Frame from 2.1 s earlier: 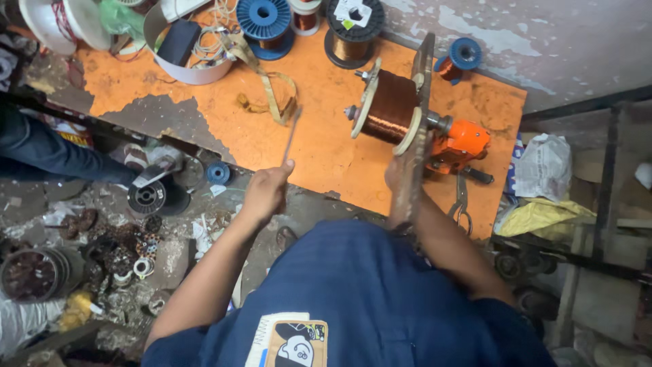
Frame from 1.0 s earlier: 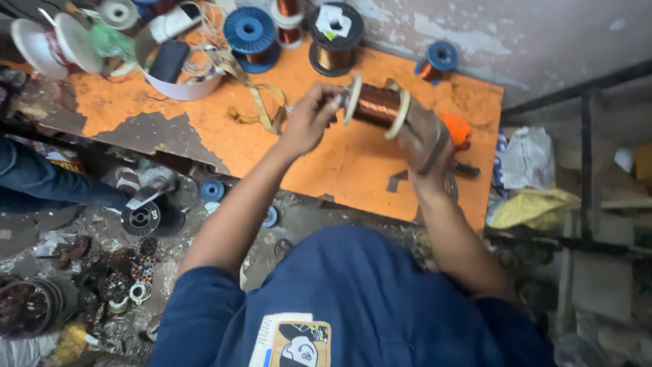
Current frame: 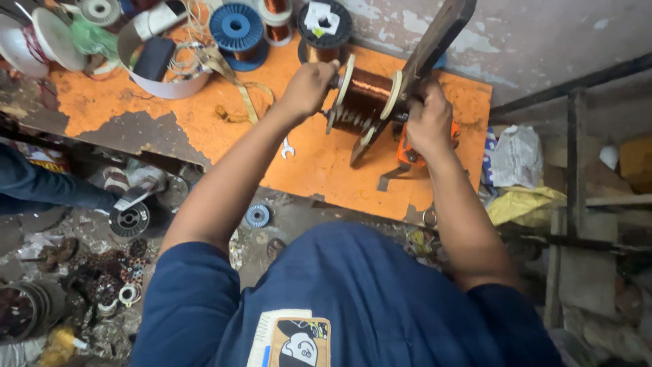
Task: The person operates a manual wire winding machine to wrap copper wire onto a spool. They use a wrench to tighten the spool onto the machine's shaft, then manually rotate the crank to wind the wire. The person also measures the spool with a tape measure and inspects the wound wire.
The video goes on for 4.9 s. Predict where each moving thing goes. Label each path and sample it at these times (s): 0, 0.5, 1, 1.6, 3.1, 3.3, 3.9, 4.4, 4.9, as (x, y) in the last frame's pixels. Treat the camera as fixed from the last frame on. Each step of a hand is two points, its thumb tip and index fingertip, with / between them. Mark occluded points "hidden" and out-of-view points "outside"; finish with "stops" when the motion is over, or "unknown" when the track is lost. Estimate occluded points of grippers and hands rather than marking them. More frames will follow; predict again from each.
copper wire coil: (365, 100) (363, 98) (363, 100) (361, 101) (364, 105) (364, 109) (360, 105) (363, 101) (366, 83)
winder arm with two cream bobbins: (403, 94) (402, 90) (402, 93) (401, 93) (396, 102) (394, 109) (391, 108) (390, 109) (384, 106)
left hand: (334, 64)/(330, 86) (330, 65)/(326, 84) (335, 65)/(330, 78) (328, 66)/(320, 82) (325, 122)/(321, 124) (325, 120)/(324, 138) (321, 115)/(319, 131) (350, 97)/(325, 70) (373, 103)/(337, 47)
right hand: (415, 100)/(414, 85) (412, 101)/(411, 92) (414, 100)/(413, 91) (412, 98)/(414, 94) (383, 135)/(381, 136) (386, 144)/(384, 146) (363, 144)/(377, 121) (369, 133)/(374, 119) (359, 134)/(367, 110)

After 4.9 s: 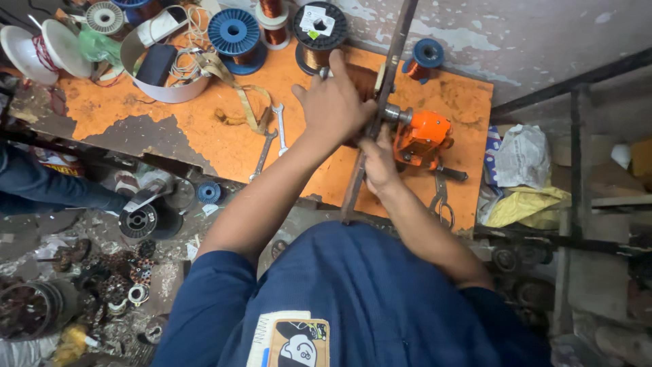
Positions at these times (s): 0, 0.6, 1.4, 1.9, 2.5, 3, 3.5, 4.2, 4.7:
copper wire coil: (362, 84) (348, 83) (342, 91) (338, 96) (335, 95) (334, 95) (329, 92) (327, 97) (323, 104)
left hand: (370, 103)/(332, 48) (338, 103)/(331, 64) (332, 125)/(323, 103) (324, 131)/(315, 125) (324, 128)/(305, 127) (319, 123)/(297, 106) (315, 120)/(285, 97) (317, 119)/(304, 104) (323, 120)/(310, 105)
right hand: (357, 135)/(364, 111) (352, 128)/(357, 113) (352, 127)/(346, 110) (354, 127)/(352, 119) (358, 128)/(356, 123) (356, 128)/(351, 121) (355, 133)/(352, 124) (347, 88)/(323, 61) (338, 91)/(339, 87)

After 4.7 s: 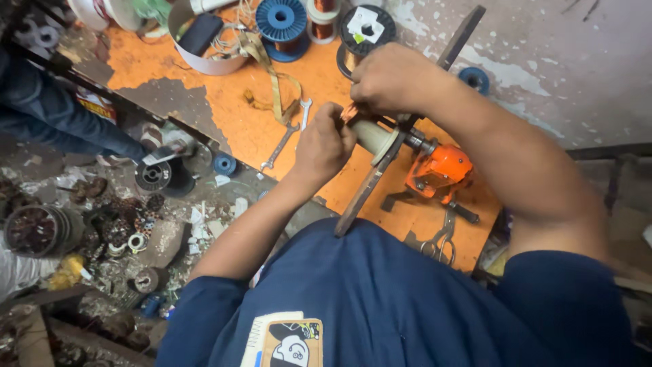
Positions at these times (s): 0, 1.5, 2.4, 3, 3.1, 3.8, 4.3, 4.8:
copper wire coil: (349, 111) (345, 108) (347, 113) (343, 113) (342, 114) (344, 113) (347, 105) (350, 93)
left hand: (345, 127)/(336, 110) (337, 123)/(315, 94) (337, 129)/(327, 107) (336, 130)/(321, 99) (335, 132)/(323, 103) (340, 132)/(329, 96) (335, 123)/(340, 110) (334, 102)/(340, 94)
right hand: (367, 102)/(369, 98) (365, 112)/(353, 96) (366, 112)/(339, 94) (365, 112)/(341, 96) (365, 112)/(340, 98) (367, 112)/(343, 95) (369, 107)/(344, 91) (373, 90)/(346, 73)

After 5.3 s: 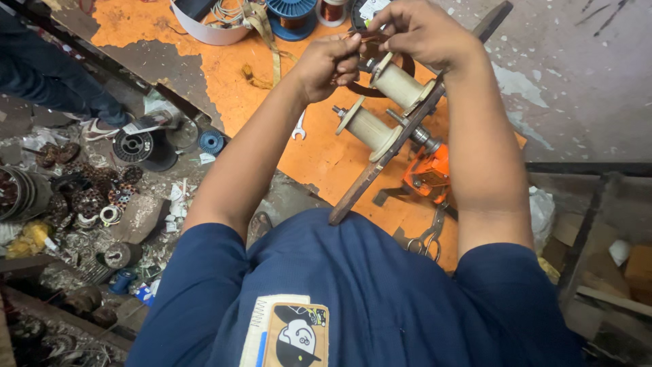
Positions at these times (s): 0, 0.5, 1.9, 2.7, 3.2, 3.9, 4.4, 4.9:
copper wire coil: (375, 63) (364, 65) (271, 221) (303, 182) (298, 219) (278, 216) (261, 210) (256, 198)
left hand: (356, 33)/(359, 49) (352, 52)/(360, 65) (215, 230)/(234, 224) (260, 224)/(241, 210) (293, 265)/(284, 265) (271, 232)/(281, 230) (240, 193)/(250, 156) (239, 178)/(242, 148)
right hand: (384, 45)/(371, 30) (379, 47)/(375, 33) (323, 255)/(321, 240) (342, 245)/(336, 234) (339, 269)/(327, 250) (311, 265)/(291, 240) (299, 240)/(285, 235) (291, 223)/(290, 234)

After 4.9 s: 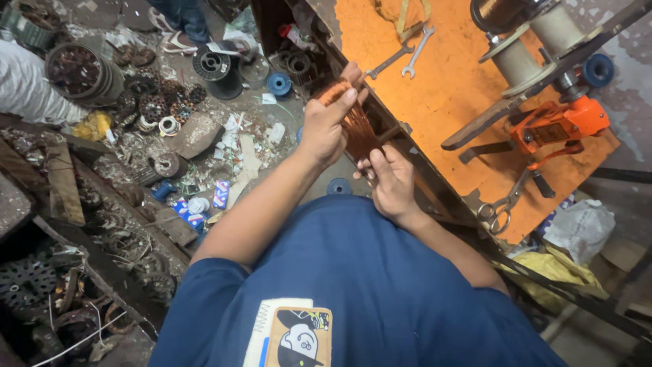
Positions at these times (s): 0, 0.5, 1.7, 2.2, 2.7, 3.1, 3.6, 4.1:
copper wire coil: (352, 120) (369, 117) (370, 127) (363, 130) (360, 133) (361, 136) (365, 136) (357, 137)
left hand: (350, 93)/(353, 69) (376, 142)/(384, 123) (362, 145)/(374, 130) (359, 138)/(369, 138) (356, 137)/(366, 136) (338, 131)/(343, 124) (341, 139)/(362, 129) (334, 137)/(355, 130)
right hand: (377, 154)/(370, 166) (376, 164)/(363, 152) (374, 153)/(371, 151) (365, 159)/(365, 148) (368, 155)/(366, 148) (388, 149)/(383, 141) (379, 158)/(376, 146) (375, 161)/(372, 150)

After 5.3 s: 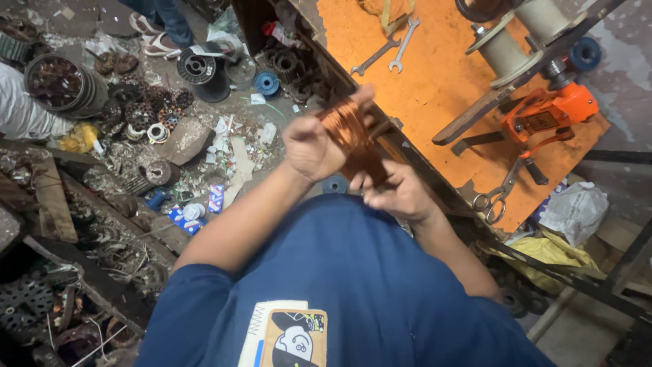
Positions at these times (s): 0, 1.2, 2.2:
copper wire coil: (354, 141) (348, 156) (377, 188)
left hand: (316, 124)/(371, 98) (329, 180)/(334, 165) (350, 185)/(398, 180)
right hand: (370, 195)/(365, 184) (398, 145)/(390, 172) (376, 203)/(380, 187)

